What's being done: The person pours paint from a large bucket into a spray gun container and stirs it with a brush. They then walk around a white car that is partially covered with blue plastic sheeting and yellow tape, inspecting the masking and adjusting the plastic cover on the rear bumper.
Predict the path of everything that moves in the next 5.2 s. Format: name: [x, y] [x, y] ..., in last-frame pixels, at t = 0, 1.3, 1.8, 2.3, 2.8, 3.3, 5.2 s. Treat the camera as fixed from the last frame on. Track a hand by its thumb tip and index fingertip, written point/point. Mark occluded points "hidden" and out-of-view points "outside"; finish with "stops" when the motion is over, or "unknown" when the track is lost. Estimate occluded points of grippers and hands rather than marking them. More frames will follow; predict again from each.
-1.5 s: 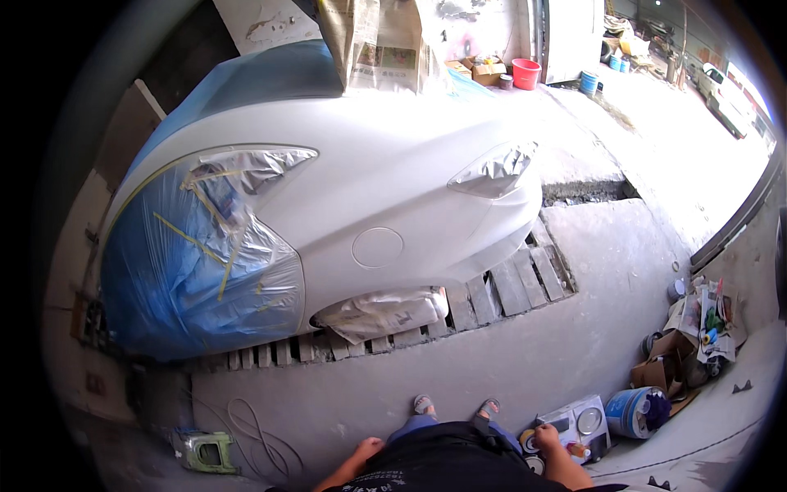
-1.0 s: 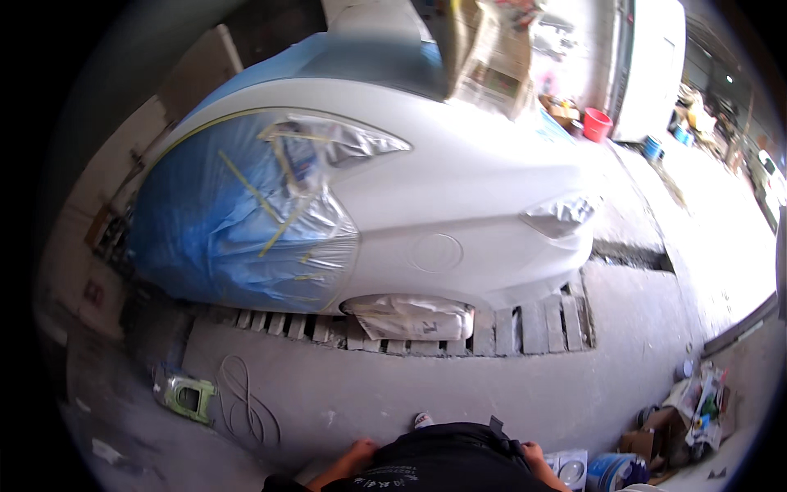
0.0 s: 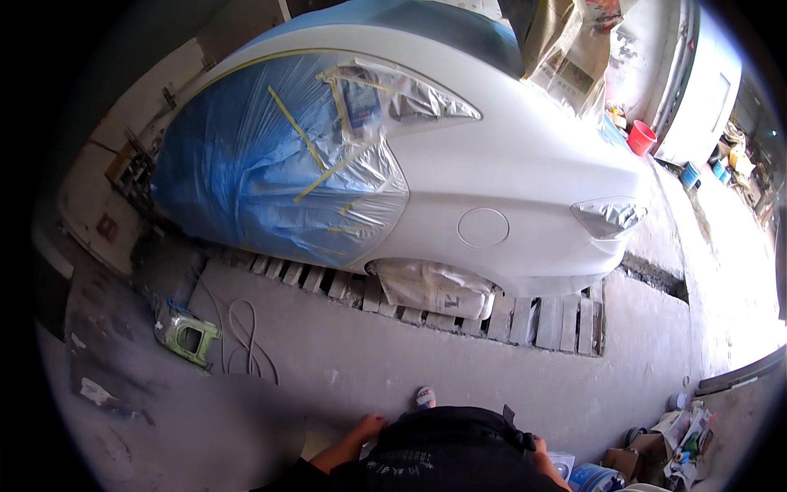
left hand: [387, 420]/[385, 423] [386, 418]/[382, 422] [385, 415]/[382, 419] [388, 410]/[385, 410] [430, 409]/[427, 409] [504, 392]/[498, 390] [637, 357]/[632, 361]
right hand: [529, 439]/[525, 438] [527, 446]/[524, 445] [518, 455]/[520, 453] [516, 472]/[518, 470] [523, 478]/[522, 476] [553, 479]/[550, 477] [677, 409]/[674, 409]

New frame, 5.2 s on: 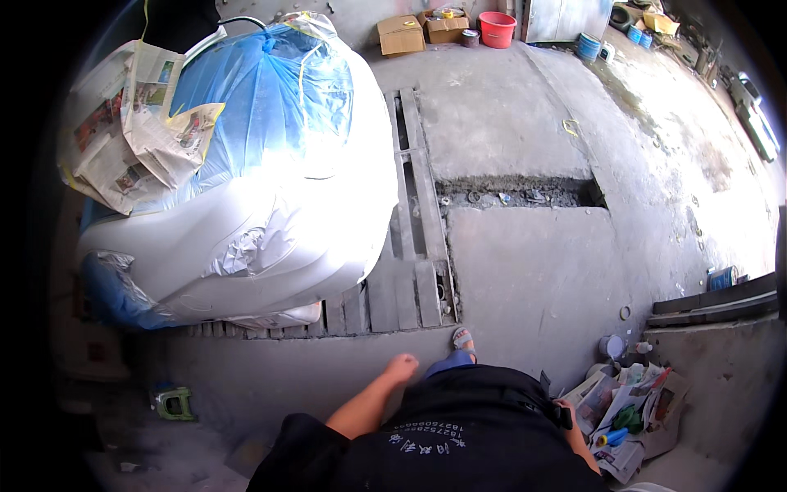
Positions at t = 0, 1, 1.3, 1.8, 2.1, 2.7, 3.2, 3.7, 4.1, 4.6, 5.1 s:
left hand: [417, 361]/[416, 363] [501, 461]/[501, 462] [510, 476]/[510, 474] [504, 484]/[504, 479] [499, 482]/[499, 475] [487, 466]/[485, 456] [488, 451]/[487, 439] [487, 458]/[484, 438] [473, 434]/[477, 428] [498, 351]/[495, 350] [527, 291]/[523, 292]
right hand: [553, 404]/[550, 401] [588, 334]/[585, 335] [583, 326]/[578, 325] [594, 329]/[592, 330] [601, 322]/[601, 323] [584, 327]/[587, 327] [580, 327]/[583, 327] [579, 325]/[581, 325] [583, 332]/[584, 331] [601, 340]/[599, 342] [617, 353]/[613, 356]

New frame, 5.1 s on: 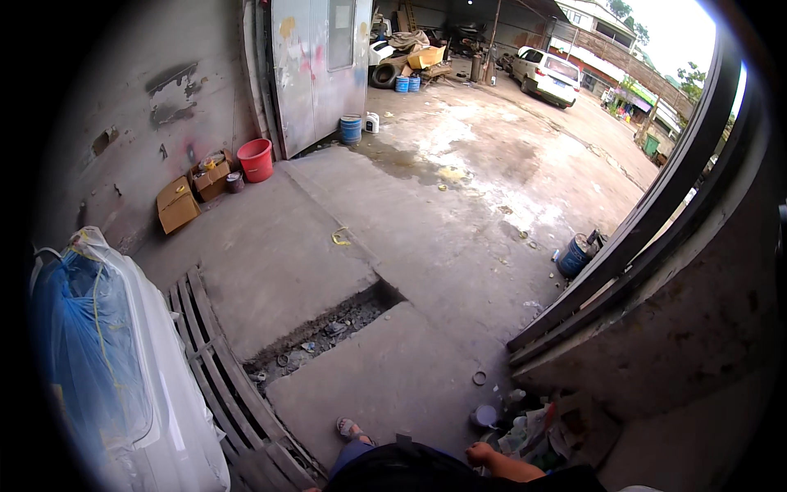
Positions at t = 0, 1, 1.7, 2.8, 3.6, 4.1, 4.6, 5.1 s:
left hand: [326, 476]/[326, 475] [277, 383]/[275, 389] [279, 327]/[279, 334] [264, 238]/[264, 242] [220, 223]/[224, 224] [235, 205]/[236, 202] [233, 183]/[237, 185] [234, 173]/[237, 175]
right hand: [465, 452]/[465, 455] [410, 368]/[414, 372] [390, 277]/[391, 280] [313, 181]/[316, 184] [251, 169]/[252, 170] [231, 173]/[233, 173] [217, 171]/[217, 170] [210, 172]/[210, 171]

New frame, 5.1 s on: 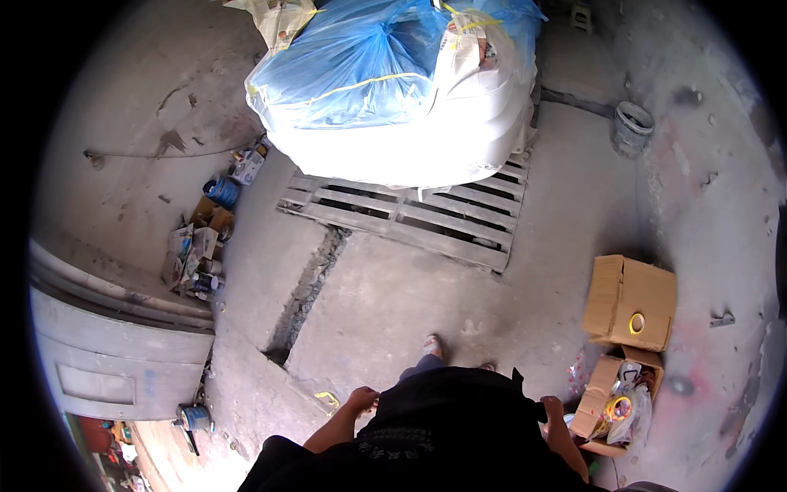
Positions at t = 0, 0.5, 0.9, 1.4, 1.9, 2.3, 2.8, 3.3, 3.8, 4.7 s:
left hand: [379, 394]/[379, 397] [382, 374]/[381, 376] [378, 377]/[378, 380] [378, 378]/[379, 380] [380, 378]/[380, 380] [383, 378]/[381, 376] [409, 347]/[408, 349] [457, 271]/[454, 276] [487, 258]/[484, 265] [531, 226]/[530, 232]
right hand: [540, 399]/[540, 400] [534, 407]/[535, 409] [531, 412]/[532, 414] [530, 407]/[529, 411] [530, 410]/[533, 413] [532, 414]/[534, 416] [538, 416]/[535, 420] [579, 361]/[575, 364] [594, 341]/[590, 346] [646, 264]/[645, 266]

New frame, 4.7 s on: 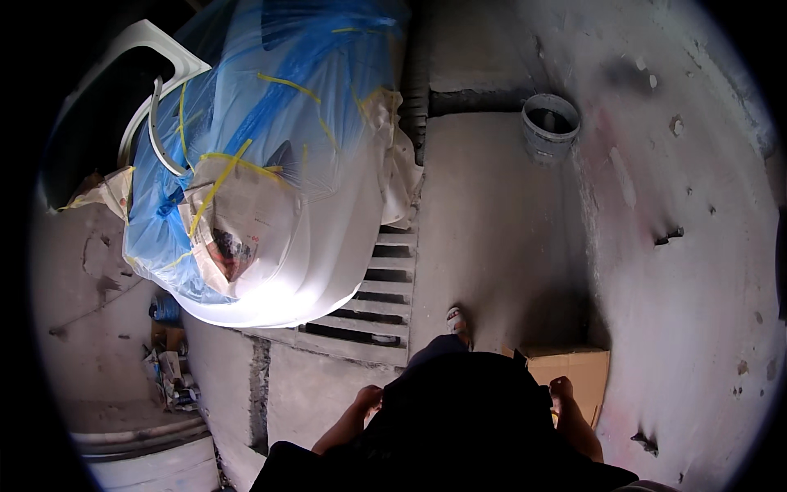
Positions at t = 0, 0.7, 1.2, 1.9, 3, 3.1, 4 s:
left hand: [384, 384]/[385, 389] [416, 357]/[418, 364] [471, 327]/[471, 333] [492, 345]/[492, 349] [496, 347]/[497, 351] [498, 347]/[499, 351] [495, 327]/[493, 326]
right hand: [550, 383]/[549, 385] [588, 301]/[588, 302] [592, 253]/[590, 253] [590, 237]/[593, 236] [589, 229]/[587, 232] [591, 233]/[589, 235] [606, 233]/[606, 234]

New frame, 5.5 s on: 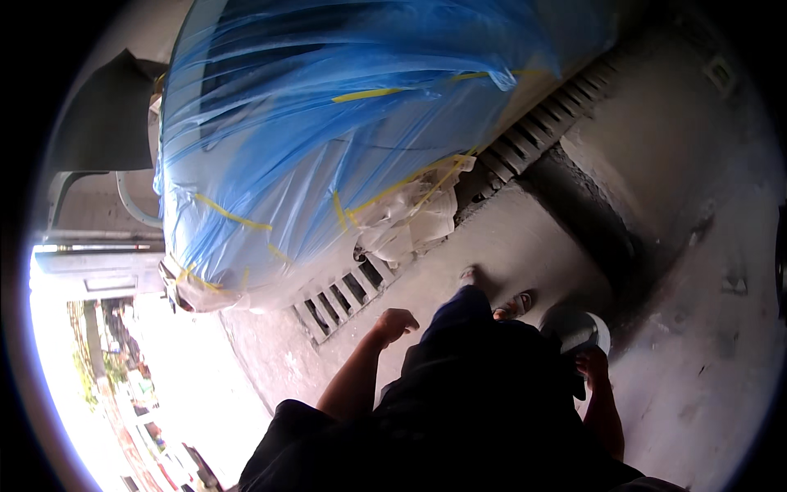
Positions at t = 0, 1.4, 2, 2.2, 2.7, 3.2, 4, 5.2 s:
left hand: [409, 326]/[415, 328] [546, 344]/[549, 345] [467, 295]/[470, 296] [441, 271]/[444, 270] [394, 241]/[394, 237] [375, 230]/[372, 225] [372, 229]/[368, 226] [367, 231]/[364, 230]
right hand: [585, 351]/[583, 350] [620, 193]/[622, 198] [548, 112]/[547, 113] [397, 87]/[391, 87] [267, 152]/[259, 154] [269, 139]/[259, 140] [268, 133]/[257, 133] [263, 135]/[251, 132]

